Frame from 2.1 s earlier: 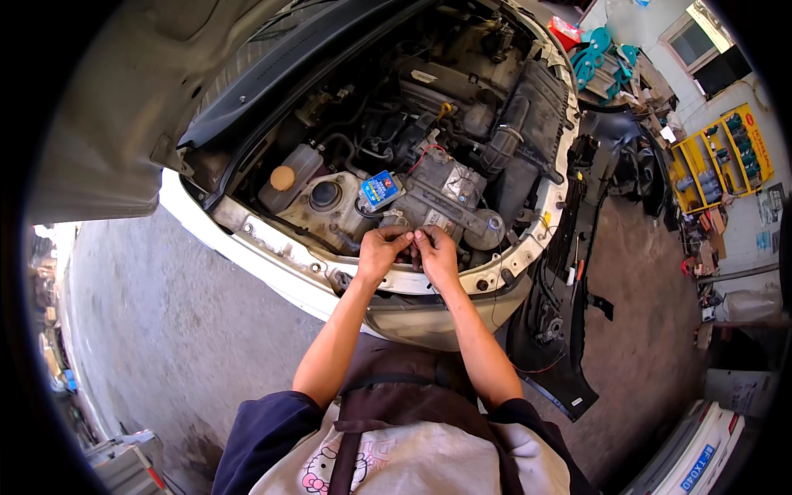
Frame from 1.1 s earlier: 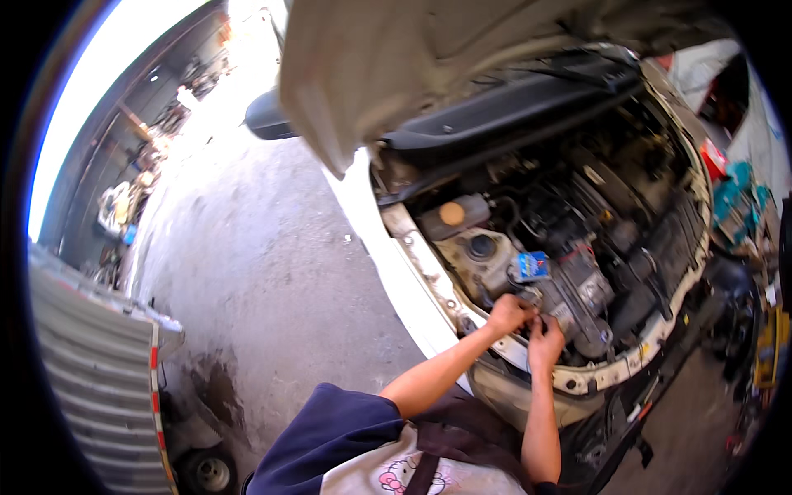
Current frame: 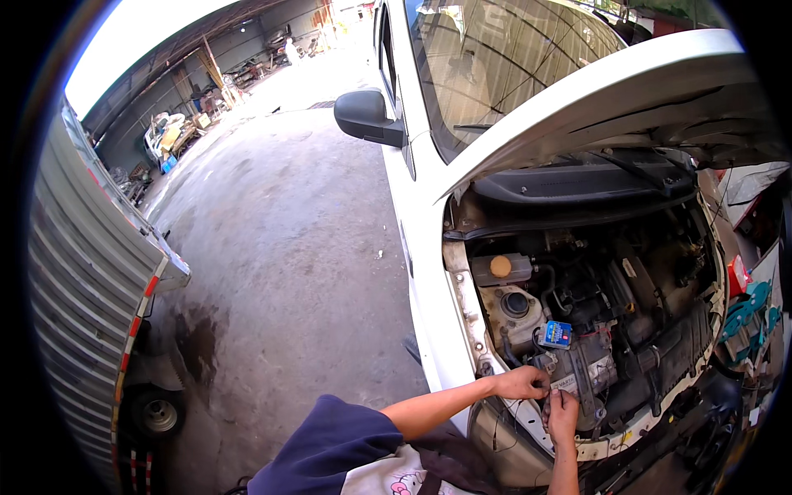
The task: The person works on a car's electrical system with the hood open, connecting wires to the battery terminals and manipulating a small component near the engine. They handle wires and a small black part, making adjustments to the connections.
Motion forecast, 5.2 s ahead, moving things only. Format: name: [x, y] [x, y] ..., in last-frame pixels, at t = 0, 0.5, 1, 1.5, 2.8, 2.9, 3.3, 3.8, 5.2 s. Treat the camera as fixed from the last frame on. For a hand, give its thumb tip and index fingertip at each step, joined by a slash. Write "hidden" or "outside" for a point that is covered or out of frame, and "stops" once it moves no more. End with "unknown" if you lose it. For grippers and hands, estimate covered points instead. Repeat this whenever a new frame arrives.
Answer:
thin wire lead with small black connector: [546, 402] [549, 410] [520, 392] [536, 398] [541, 411] [542, 411] [541, 414] [534, 427] [533, 416]
left hand: [545, 394]/[541, 393] [543, 392]/[538, 390] [541, 373]/[536, 377] [549, 389]/[542, 391] [537, 409]/[540, 403] [537, 409]/[541, 403] [543, 407]/[535, 417] [530, 425]/[534, 420] [535, 413]/[538, 408]
right hand: [555, 389]/[548, 403] [571, 394]/[567, 409] [551, 454]/[557, 449] [556, 396]/[565, 388] [546, 408]/[543, 411] [546, 408]/[545, 411] [546, 411]/[551, 409] [540, 422]/[535, 427] [542, 415]/[547, 413]

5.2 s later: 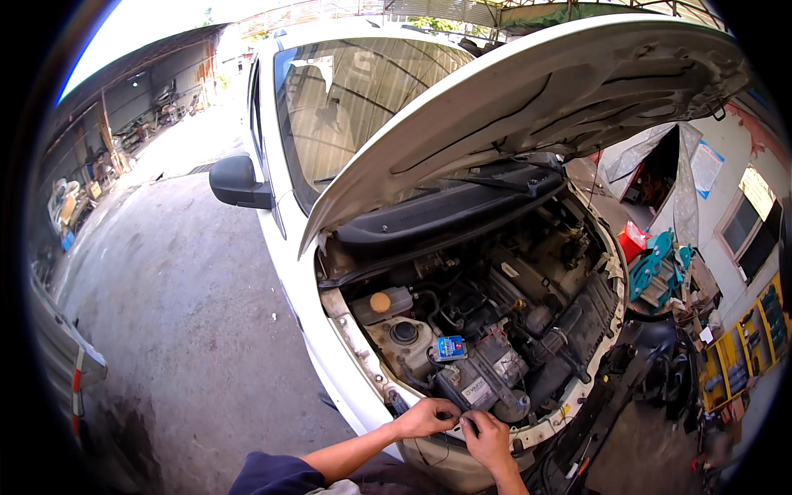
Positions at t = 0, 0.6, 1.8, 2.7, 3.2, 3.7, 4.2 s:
thin wire lead with small black connector: [455, 424] [448, 422] [468, 424] [480, 417] [481, 413] [481, 411] [478, 405]
left hand: [457, 421]/[459, 416] [454, 412]/[454, 411] [470, 420]/[466, 402] [480, 412]/[483, 400] [482, 412]/[483, 403] [481, 405]/[483, 395] [477, 396]/[483, 396]
right hand: [463, 421]/[467, 417] [481, 397]/[479, 401] [484, 412]/[483, 405] [487, 418]/[494, 402] [489, 418]/[496, 401] [488, 420]/[492, 398] [483, 416]/[488, 392]

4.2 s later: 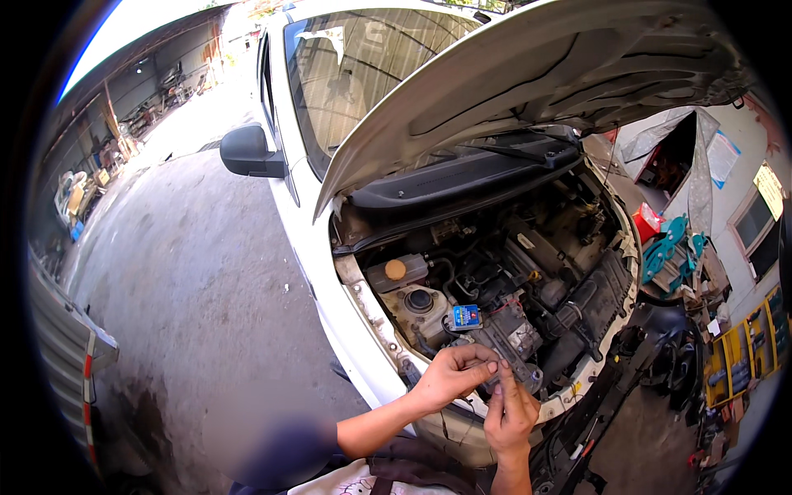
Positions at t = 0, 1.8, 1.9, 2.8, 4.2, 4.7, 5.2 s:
thin wire lead with small black connector: [494, 375] [486, 419] [486, 419] [497, 400] [511, 402] stops
left hand: [494, 365]/[499, 366] [508, 381]/[510, 383] [508, 381]/[510, 383] [518, 398]/[505, 390] [505, 398]/[511, 384] [506, 401]/[510, 387] [503, 399]/[506, 391]
right hand: [498, 387]/[505, 361] [504, 405]/[511, 376] [503, 405]/[511, 376] [506, 422]/[507, 376] [497, 416]/[507, 376] stops

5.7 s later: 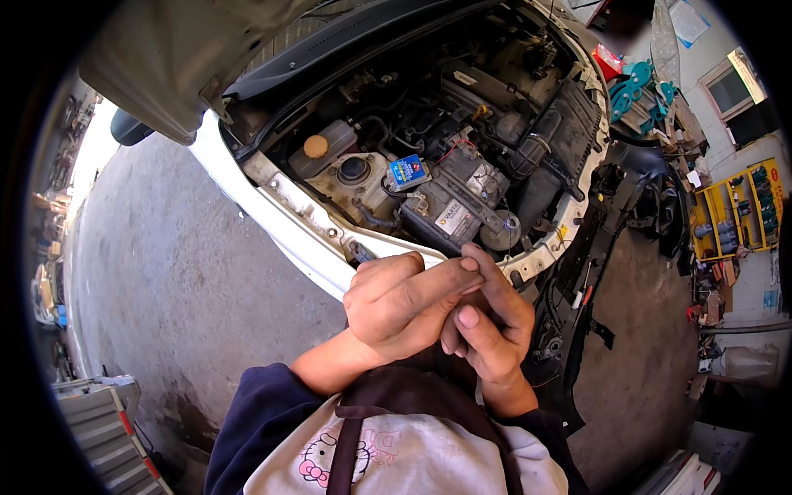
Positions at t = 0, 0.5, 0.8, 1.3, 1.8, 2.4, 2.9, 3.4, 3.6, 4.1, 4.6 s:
thin wire lead with small black connector: [476, 287] [476, 288] [474, 287] [475, 285] [443, 259] [444, 251] [443, 247] [443, 249] [442, 250] [436, 270] [434, 279]
left hand: [458, 276]/[457, 261] [456, 276]/[456, 264] [458, 274]/[455, 260] [458, 273]/[450, 259] [461, 259]/[452, 235] [464, 248]/[454, 233] [450, 236]/[448, 230] [453, 240]/[454, 233] [454, 241]/[455, 235] [445, 243]/[456, 241] [444, 244]/[455, 243]
right hand: [462, 311]/[458, 243] [463, 312]/[457, 244] [463, 312]/[454, 244] [462, 312]/[454, 244] [462, 267]/[467, 221] [466, 264]/[472, 220] [467, 259]/[465, 216] [465, 263]/[462, 225] [467, 263]/[462, 230] [458, 271]/[459, 232] [455, 272]/[456, 235]

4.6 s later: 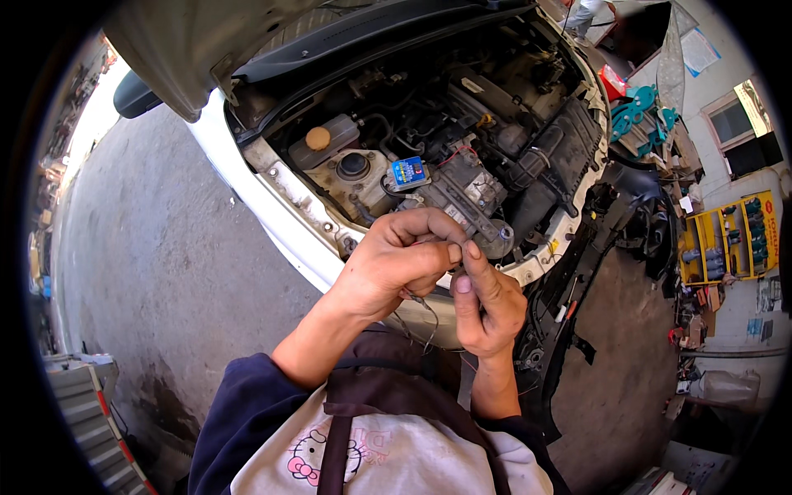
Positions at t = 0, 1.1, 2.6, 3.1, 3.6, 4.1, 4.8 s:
thin wire lead with small black connector: [436, 282] [431, 295] [411, 245] [413, 228] [415, 225] [413, 219] [418, 218]
left hand: [450, 248]/[460, 248] [449, 242]/[437, 263] [405, 218]/[412, 220] [398, 210]/[403, 212] [391, 218]/[393, 215] [392, 219]/[393, 214] [412, 218]/[409, 213]
right hand: [455, 277]/[462, 240] [475, 297]/[475, 231] [409, 253]/[419, 226] [425, 225]/[428, 222] [427, 216]/[432, 217] [425, 212]/[430, 213] [423, 220]/[428, 215]

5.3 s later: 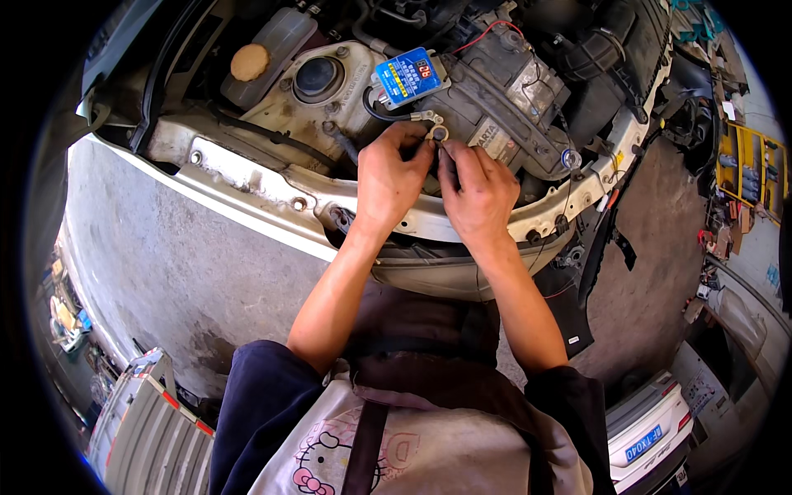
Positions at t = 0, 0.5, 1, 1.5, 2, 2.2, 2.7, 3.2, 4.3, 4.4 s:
thin wire lead with small black connector: [438, 146] [437, 147] [439, 147] [436, 146] [437, 147] [435, 143] [445, 144] [437, 140] [460, 162] [464, 158]
right hand: [443, 153]/[452, 147] [442, 153]/[450, 147] [440, 150]/[448, 145] [441, 151]/[446, 143] [447, 155]/[454, 151] [446, 152]/[450, 149] [446, 148]/[458, 142] [449, 146]/[449, 135] [534, 229]/[536, 222] [539, 242]/[540, 235]

